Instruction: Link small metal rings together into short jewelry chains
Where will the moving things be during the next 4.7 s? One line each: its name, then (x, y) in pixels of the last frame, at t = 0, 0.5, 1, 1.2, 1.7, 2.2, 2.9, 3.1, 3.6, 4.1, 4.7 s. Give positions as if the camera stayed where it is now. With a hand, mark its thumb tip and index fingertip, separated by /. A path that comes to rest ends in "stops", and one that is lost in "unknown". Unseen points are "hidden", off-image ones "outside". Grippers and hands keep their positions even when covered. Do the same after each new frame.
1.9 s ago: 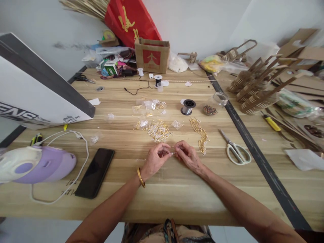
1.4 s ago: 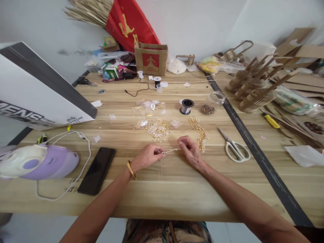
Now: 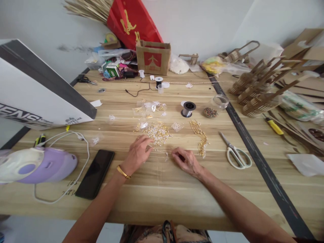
white-handled scissors: (234, 152) (234, 152) (234, 152) (234, 152) (234, 152) (232, 151) (196, 166) (187, 170) (181, 171) (175, 166) (174, 166)
thin beaded jewelry strand: (159, 152) (168, 155) (165, 155) (163, 154) (159, 153) (161, 154) (161, 153) (161, 152) (160, 151) stops
left hand: (152, 147)/(155, 143) (169, 157)/(169, 160) (164, 156)/(166, 157) (165, 157)/(165, 157) (163, 155)/(162, 158) (164, 158)/(166, 155) (164, 155)/(163, 152) (163, 152)/(161, 151) stops
right hand: (174, 156)/(172, 157) (173, 157)/(171, 158) (173, 155)/(170, 155) (174, 153)/(171, 153) (210, 151)/(207, 144) (235, 160)/(236, 151) (198, 184)/(190, 159) (186, 187)/(181, 162) (181, 187)/(177, 163) (177, 175)/(170, 159) (176, 172)/(169, 157)

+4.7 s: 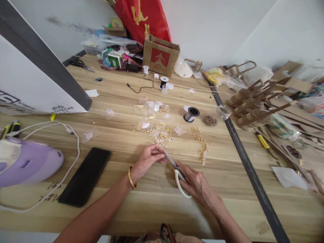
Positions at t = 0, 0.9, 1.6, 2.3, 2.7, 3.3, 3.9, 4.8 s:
white-handled scissors: (178, 172) (181, 175) (179, 174) (175, 171) (181, 169) (183, 189) (188, 190) (188, 190)
left hand: (168, 156)/(163, 154) (168, 155)/(166, 152) (166, 153)/(166, 153) (166, 153)/(166, 153) (164, 151)/(165, 152) (166, 158)/(167, 153) (165, 162)/(166, 161) (158, 167)/(160, 170)
right hand: (179, 179)/(173, 162) (181, 182)/(175, 166) (180, 180)/(176, 165) (176, 176)/(171, 161) (183, 175)/(180, 160) (189, 195)/(181, 191) (167, 162)/(164, 160) (171, 163)/(169, 164)

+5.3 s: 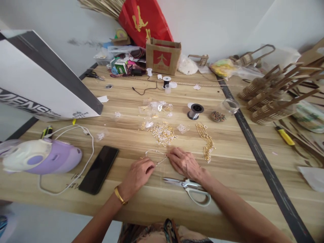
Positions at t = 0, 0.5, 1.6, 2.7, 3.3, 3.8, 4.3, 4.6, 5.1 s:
thin beaded jewelry strand: (158, 155) (155, 154) (156, 154) (163, 156) (165, 155) (145, 157) (167, 153) (167, 154) (161, 155)
left hand: (154, 167)/(155, 171) (150, 168)/(152, 170) (146, 161)/(146, 160) (156, 163)/(154, 167) (163, 160)/(163, 164) (171, 162)/(181, 154) (174, 162)/(175, 165) (166, 157)/(167, 159) (171, 165)/(172, 171)
right hand: (171, 159)/(167, 158) (170, 162)/(162, 158) (174, 154)/(176, 157) (191, 145)/(189, 145) (189, 154)/(188, 158) (186, 160)/(187, 165) (193, 162)/(191, 166) (195, 160)/(192, 163) (179, 172)/(173, 163)

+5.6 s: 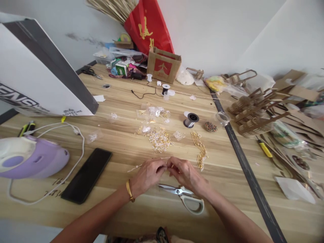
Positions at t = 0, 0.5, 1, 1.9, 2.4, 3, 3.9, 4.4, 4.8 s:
left hand: (164, 167)/(167, 171) (162, 159)/(165, 160) (161, 156)/(163, 157) (152, 144)/(152, 145) (159, 147)/(161, 147) (154, 144)/(155, 146) (157, 141)/(158, 143) (159, 140)/(157, 142) (159, 143)/(158, 140)
right hand: (170, 169)/(168, 170) (167, 160)/(164, 162) (166, 159)/(163, 159) (177, 146)/(175, 148) (174, 149)/(171, 149) stops

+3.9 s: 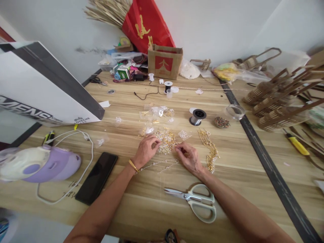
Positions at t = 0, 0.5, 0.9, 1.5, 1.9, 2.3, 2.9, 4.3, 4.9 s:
left hand: (160, 143)/(161, 145) (161, 142)/(160, 144) (162, 145)/(161, 142) (163, 141)/(164, 142) (163, 143)/(165, 141) (162, 144)/(162, 144) (166, 146)/(163, 144) (164, 146)/(164, 146) (167, 146)/(167, 147)
right hand: (177, 150)/(175, 151) (177, 150)/(174, 151) (177, 150)/(175, 150) (177, 150)/(175, 150) (178, 149)/(175, 150) (178, 150)/(175, 151) (174, 149)/(173, 149) (169, 147)/(169, 150) (169, 146)/(166, 146)

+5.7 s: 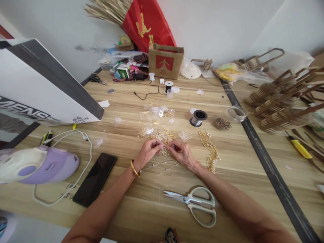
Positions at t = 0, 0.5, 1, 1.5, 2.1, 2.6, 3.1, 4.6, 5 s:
white-handled scissors: (192, 201) (192, 201) (192, 201) (192, 201) (192, 201) (192, 201) (192, 201) (191, 186) (180, 171)
right hand: (168, 148)/(168, 149) (168, 148)/(168, 150) (170, 148)/(169, 151) (169, 148)/(168, 150) (183, 161)/(183, 161) (193, 175)/(193, 176) (193, 179)/(194, 178) (191, 199)/(183, 181) (185, 165)/(176, 173)

